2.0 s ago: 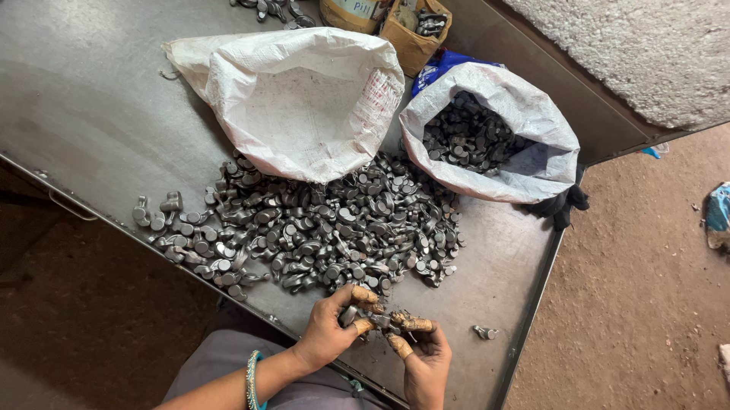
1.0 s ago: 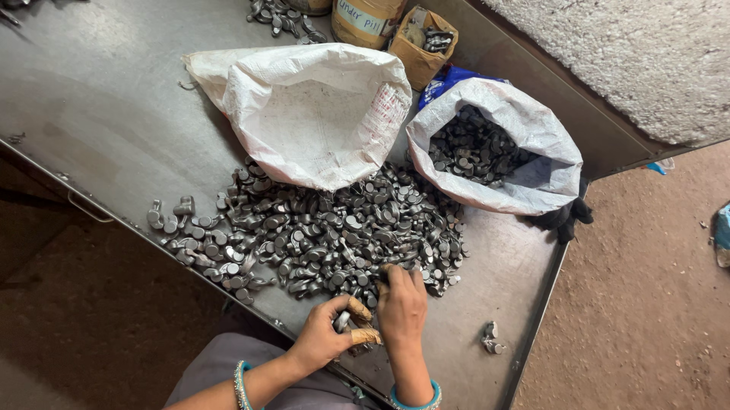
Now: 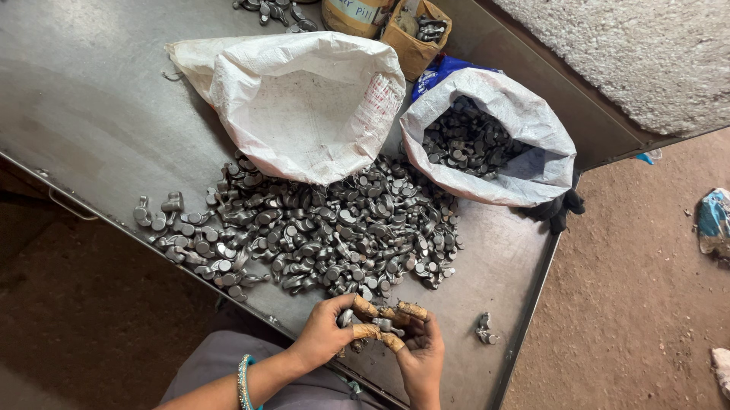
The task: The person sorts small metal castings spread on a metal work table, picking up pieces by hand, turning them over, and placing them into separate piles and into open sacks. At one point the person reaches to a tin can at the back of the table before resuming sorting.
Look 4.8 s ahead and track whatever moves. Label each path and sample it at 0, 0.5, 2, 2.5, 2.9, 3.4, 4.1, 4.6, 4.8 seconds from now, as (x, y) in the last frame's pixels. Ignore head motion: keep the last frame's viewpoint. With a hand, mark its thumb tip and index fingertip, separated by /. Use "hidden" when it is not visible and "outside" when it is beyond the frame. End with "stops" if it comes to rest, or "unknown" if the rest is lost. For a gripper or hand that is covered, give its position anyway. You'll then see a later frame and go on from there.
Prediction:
handful of metal castings: (346, 318) (346, 320) (346, 336) (339, 330) (336, 331) (365, 321) (347, 348) (348, 353) (348, 354)
small metal casting: hidden hidden hidden (375, 317) (380, 314) (422, 321) (427, 325) stops
left hand: (373, 329)/(370, 315) (374, 332)/(369, 320) (363, 312)/(366, 314) (356, 351)/(347, 330) (350, 355)/(344, 331) (391, 335)/(390, 318) (366, 327)/(382, 326) (367, 339)/(381, 339) (369, 340)/(383, 340)
right hand: (387, 335)/(406, 309) (388, 337)/(403, 312) (381, 303)/(388, 281) (398, 324)/(411, 309) (362, 322)/(385, 305) (436, 334)/(434, 311) (434, 337)/(441, 311) (432, 334)/(435, 314) (432, 324)/(431, 315)

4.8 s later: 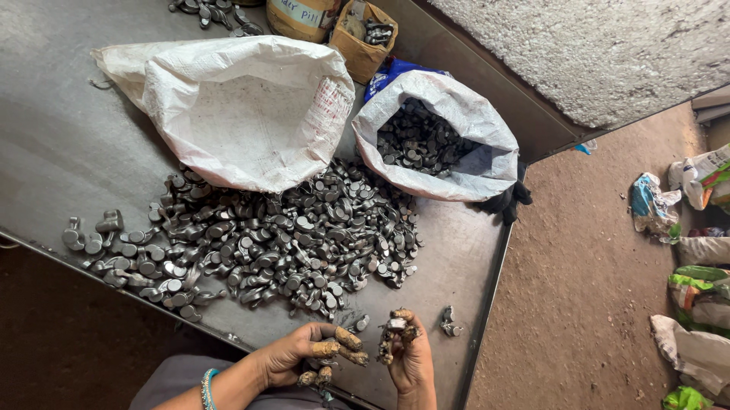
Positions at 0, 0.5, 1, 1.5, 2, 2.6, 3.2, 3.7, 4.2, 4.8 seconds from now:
small metal casting: (360, 323) (364, 324) (383, 316) (382, 324) (403, 322) (444, 352) stops
small metal casting: hidden hidden hidden hidden hidden (366, 274) (394, 307) (398, 318) (444, 313) (444, 313)
left hand: (338, 347)/(353, 344) (333, 327)/(349, 342) (331, 317)/(349, 335) (327, 320)/(344, 338) (330, 323)/(345, 341) (333, 325)/(346, 341) stops
right hand: (402, 323)/(400, 314) (369, 329)/(375, 316) (379, 327)/(388, 305) (389, 330)/(393, 304) (405, 329)/(408, 308) (375, 288)/(369, 263) (398, 315)/(399, 300) (397, 324)/(401, 305) (379, 300)/(374, 277) (367, 329)/(370, 302)

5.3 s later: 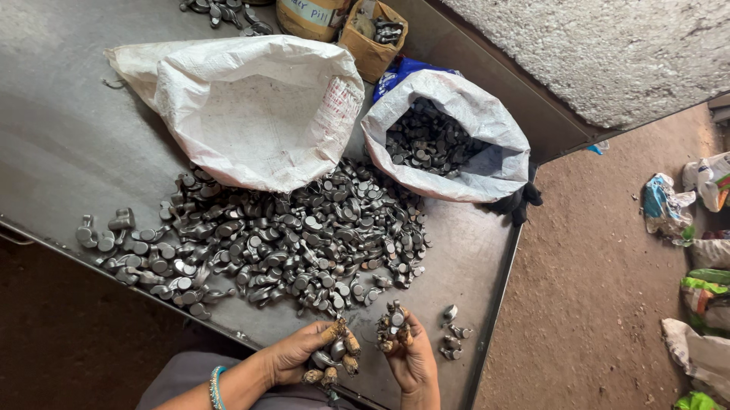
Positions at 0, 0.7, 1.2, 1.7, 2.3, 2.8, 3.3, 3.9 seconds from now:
small metal casting: hidden hidden (399, 295) (414, 315) hidden hidden hidden hidden
small metal casting: hidden hidden hidden (372, 304) (372, 304) (372, 304) (382, 309) (382, 327)
right hand: (400, 327)/(398, 309) (409, 328)/(410, 310) (391, 300)/(396, 276) (395, 312)/(416, 301) (394, 307)/(409, 283) (403, 315)/(411, 296) (399, 313)/(398, 301) (401, 325)/(396, 316)

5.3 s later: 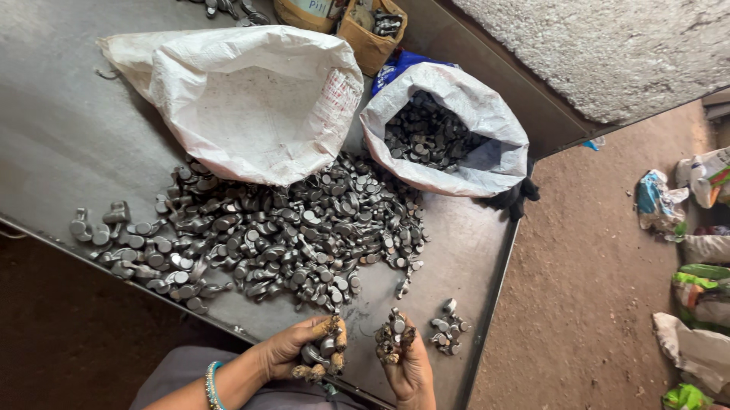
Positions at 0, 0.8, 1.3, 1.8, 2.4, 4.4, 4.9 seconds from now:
handful of metal castings: (318, 352) (328, 349) (326, 348) (323, 346) (325, 349) (345, 340) hidden
small metal casting: (403, 288) (404, 291) (452, 313) hidden hidden hidden hidden
small metal casting: hidden hidden hidden (359, 292) (393, 318) hidden hidden
left hand: (331, 320)/(340, 337) (330, 313)/(350, 335) (333, 313)/(346, 342) (332, 310)/(346, 336) (333, 316)/(344, 343) (344, 306)/(365, 324) unknown
right hand: (404, 326)/(397, 316) (398, 307)/(403, 291) (450, 320)/(455, 301) (353, 304)/(365, 288) (406, 324)/(403, 295) (377, 313)/(368, 289) unknown

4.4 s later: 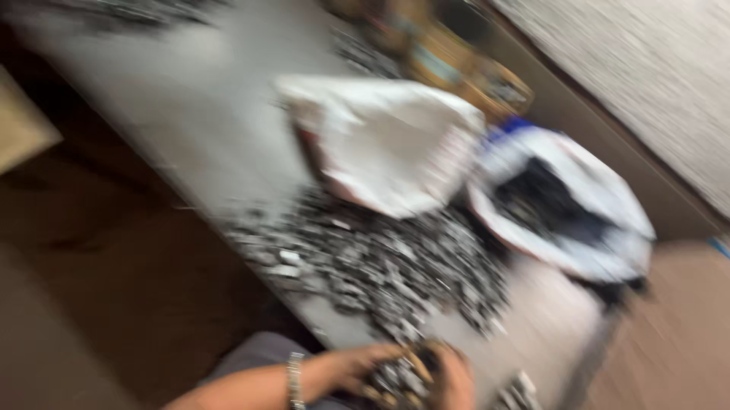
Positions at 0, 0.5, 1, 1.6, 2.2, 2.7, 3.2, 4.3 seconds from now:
handful of metal castings: (397, 378) hidden hidden (379, 379) (377, 380) (375, 379) (387, 346) (380, 340)
small metal casting: hidden hidden hidden (445, 368) (447, 367) outside hidden hidden

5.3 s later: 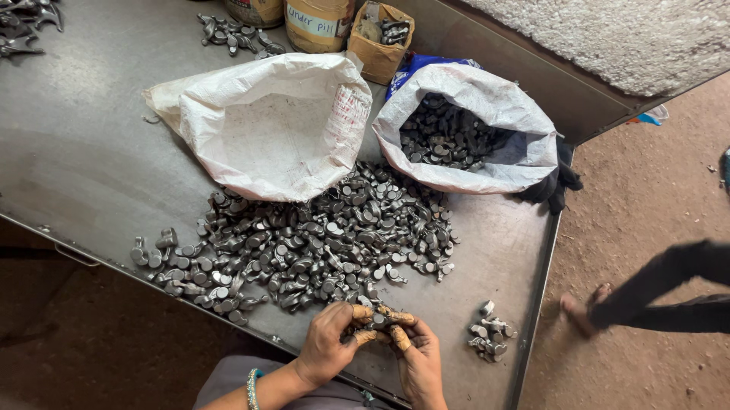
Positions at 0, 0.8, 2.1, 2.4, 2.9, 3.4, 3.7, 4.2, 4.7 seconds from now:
small metal casting: (378, 320) (367, 334) hidden hidden hidden hidden hidden hidden hidden
small metal casting: hidden hidden (421, 320) (442, 323) hidden hidden hidden hidden hidden
small metal casting: hidden hidden hidden hidden hidden (394, 338) (394, 338) (397, 337) (386, 324)
left hand: (373, 334)/(366, 313) (354, 312)/(360, 318) (333, 304)/(323, 284) (362, 295)/(356, 279) (366, 336)/(356, 301) (368, 320)/(370, 298) (381, 317)/(372, 296) (369, 306)/(362, 300) (373, 320)/(371, 315)
right hand: (396, 329)/(393, 316) (382, 329)/(382, 316) (429, 328)/(420, 307) (450, 331)/(451, 312) (405, 330)/(395, 310) (417, 351)/(418, 325) (417, 331)/(428, 310) (398, 348)/(400, 325) (393, 338)/(396, 320)

